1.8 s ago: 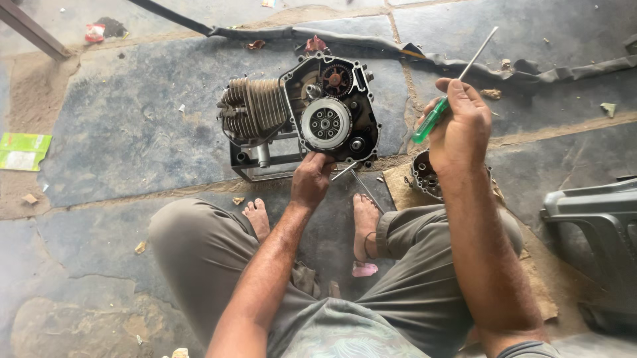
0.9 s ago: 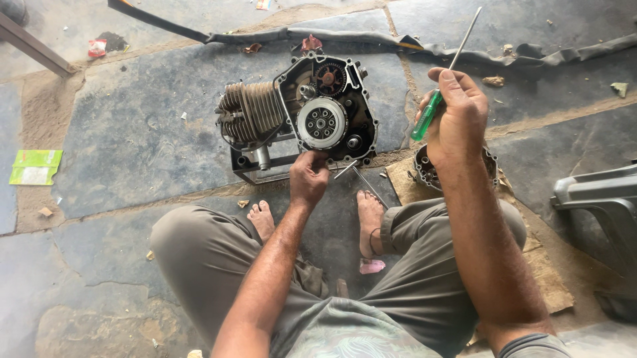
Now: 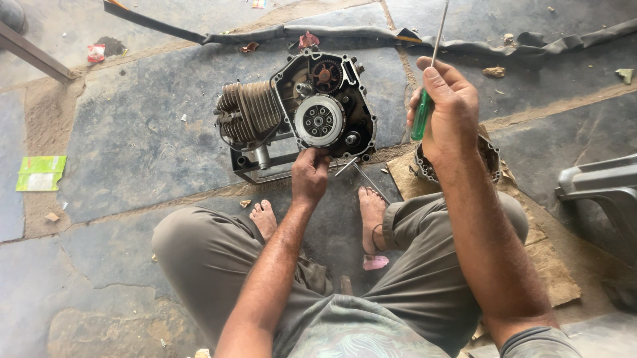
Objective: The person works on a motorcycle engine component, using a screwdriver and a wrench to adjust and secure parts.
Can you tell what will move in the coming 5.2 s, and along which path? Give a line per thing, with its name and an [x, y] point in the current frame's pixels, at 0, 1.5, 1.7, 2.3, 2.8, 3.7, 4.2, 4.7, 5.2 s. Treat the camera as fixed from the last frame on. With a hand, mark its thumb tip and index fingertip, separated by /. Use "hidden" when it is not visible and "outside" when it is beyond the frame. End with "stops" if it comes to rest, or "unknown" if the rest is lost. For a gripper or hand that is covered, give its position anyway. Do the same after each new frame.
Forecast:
green-handled screwdriver: [431, 70] [395, 129] [393, 131] [365, 146] [366, 151] [368, 160] [376, 159] stops
left hand: [325, 157]/[326, 153] [330, 159]/[328, 153] [342, 163]/[345, 169] [372, 154]/[372, 147] [369, 153]/[374, 149] [376, 152]/[379, 146] [384, 153]/[382, 149] [380, 151]/[380, 145] [377, 158]/[378, 155]
right hand: [429, 69]/[420, 63] [411, 128]/[406, 120] [400, 127]/[404, 116] [371, 152]/[371, 142] [368, 157]/[362, 153] [381, 167]/[372, 143] [378, 161]/[374, 154] stops

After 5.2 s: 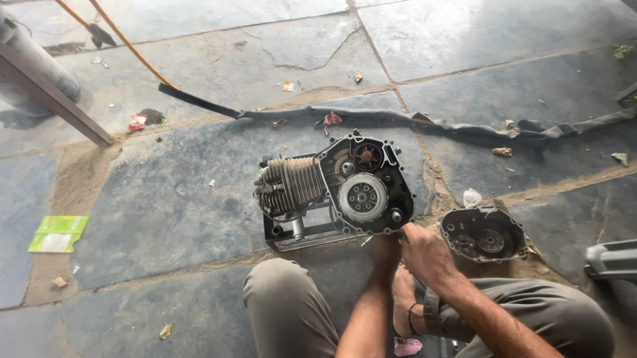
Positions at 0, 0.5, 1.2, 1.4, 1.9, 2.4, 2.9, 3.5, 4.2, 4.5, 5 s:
left hand: [398, 232]/[398, 229] [397, 234]/[397, 231] [395, 235]/[402, 232] [406, 244]/[409, 238] [392, 236]/[400, 232] [410, 245]/[410, 238] [403, 254]/[400, 254] [371, 280]/[366, 246] [359, 277]/[352, 246] [356, 277]/[350, 246] [376, 266]/[369, 233]
right hand: [404, 238]/[407, 234] [405, 239]/[409, 236] [408, 240]/[407, 239] [409, 241]/[407, 240] [405, 241]/[405, 240] [406, 245]/[403, 239] [400, 236]/[399, 233] [395, 245]/[395, 245] [389, 245]/[390, 248] [388, 244]/[387, 245] [420, 238]/[409, 237]

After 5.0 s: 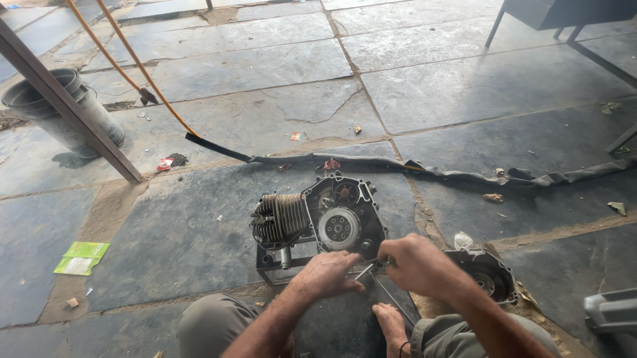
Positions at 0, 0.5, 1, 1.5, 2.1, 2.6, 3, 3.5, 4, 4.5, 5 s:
green-handled screwdriver: [382, 262] [378, 243] [403, 217] [420, 187] [417, 193] [408, 191] [391, 204] [389, 209] stops
left hand: [360, 292]/[356, 261] [352, 252]/[355, 252] [347, 235]/[344, 245] [329, 245]/[310, 215] [335, 264]/[310, 229] [332, 261]/[309, 230] [333, 262]/[308, 230] [336, 262]/[309, 229] [336, 260]/[309, 230] [337, 255]/[310, 233] [336, 256]/[310, 228]
right hand: [397, 264]/[388, 263] [383, 245]/[386, 242] [407, 225]/[409, 223] [432, 201]/[432, 187] [423, 195]/[427, 185] [422, 182]/[425, 172] [401, 196]/[403, 186] [398, 198]/[400, 188] [393, 200]/[394, 190] [394, 200]/[395, 192] [393, 211]/[399, 204]

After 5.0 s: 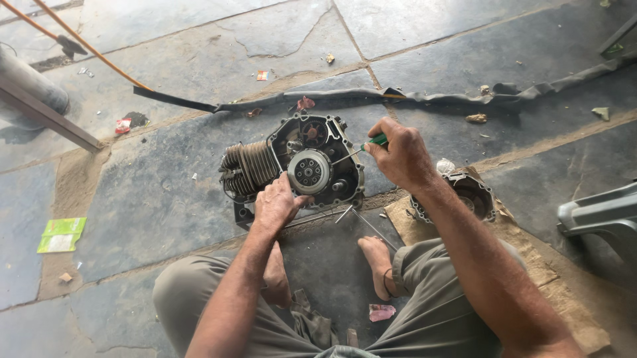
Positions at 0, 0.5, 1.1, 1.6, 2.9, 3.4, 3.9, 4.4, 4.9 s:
green-handled screwdriver: [361, 148] [365, 147] [361, 145] [358, 147] [355, 148] [348, 153] [341, 157] [316, 169] [306, 170]
left hand: [315, 200]/[285, 174] [320, 201]/[288, 158] [319, 199]/[287, 159] [320, 200]/[287, 159] [321, 200]/[288, 159] [321, 198]/[284, 159] stops
right hand: [367, 145]/[372, 136] [368, 143]/[374, 136] [366, 139]/[369, 135] [373, 147]/[366, 148] [369, 144]/[364, 144] [355, 157]/[351, 160] [340, 157]/[343, 146] [313, 172]/[308, 152] [305, 175]/[294, 151]

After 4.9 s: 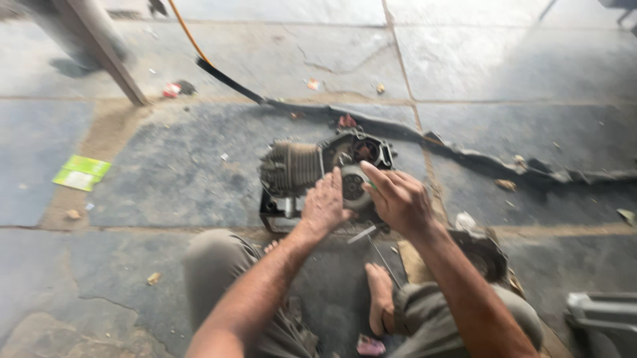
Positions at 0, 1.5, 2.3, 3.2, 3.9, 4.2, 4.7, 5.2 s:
green-handled screwdriver: [367, 185] [406, 172] stops
left hand: [354, 217]/[332, 167] [359, 218]/[344, 170] stops
right hand: [363, 189]/[364, 164] [402, 177]/[407, 151] stops

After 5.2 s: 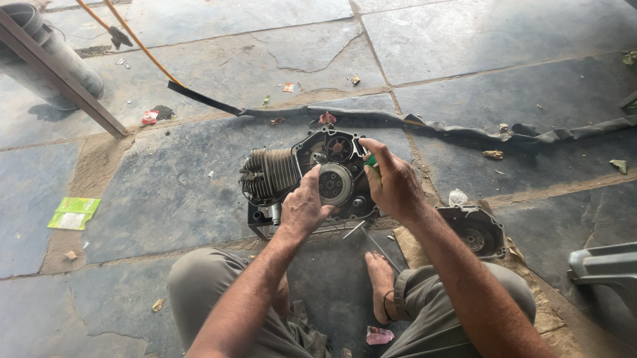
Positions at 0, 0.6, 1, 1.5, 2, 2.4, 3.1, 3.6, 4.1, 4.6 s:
left hand: [335, 211]/[316, 167] [332, 209]/[318, 164] [332, 210]/[319, 166] [332, 210]/[319, 167] [335, 195]/[320, 177] [331, 186]/[319, 179] [333, 188]/[324, 186] [328, 186]/[325, 186] [325, 189]/[325, 185] [332, 189]/[320, 183]

